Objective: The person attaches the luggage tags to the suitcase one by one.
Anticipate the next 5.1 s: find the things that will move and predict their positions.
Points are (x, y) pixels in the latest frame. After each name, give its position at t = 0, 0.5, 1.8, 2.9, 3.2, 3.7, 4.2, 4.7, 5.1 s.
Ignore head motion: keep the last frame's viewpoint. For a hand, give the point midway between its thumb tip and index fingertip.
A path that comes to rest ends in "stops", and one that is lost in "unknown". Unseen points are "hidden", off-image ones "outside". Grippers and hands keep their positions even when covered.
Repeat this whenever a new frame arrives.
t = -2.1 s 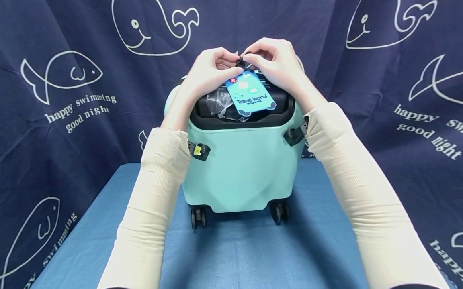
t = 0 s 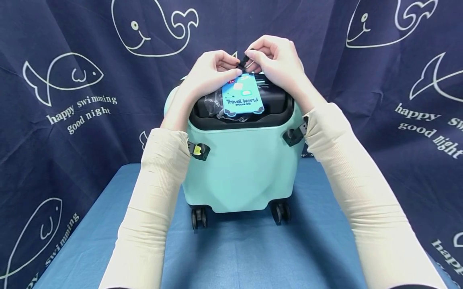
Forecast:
right hand: (251, 52) (252, 48) (247, 57) (249, 62) (248, 62) (247, 64) (248, 62) (251, 63) (247, 60)

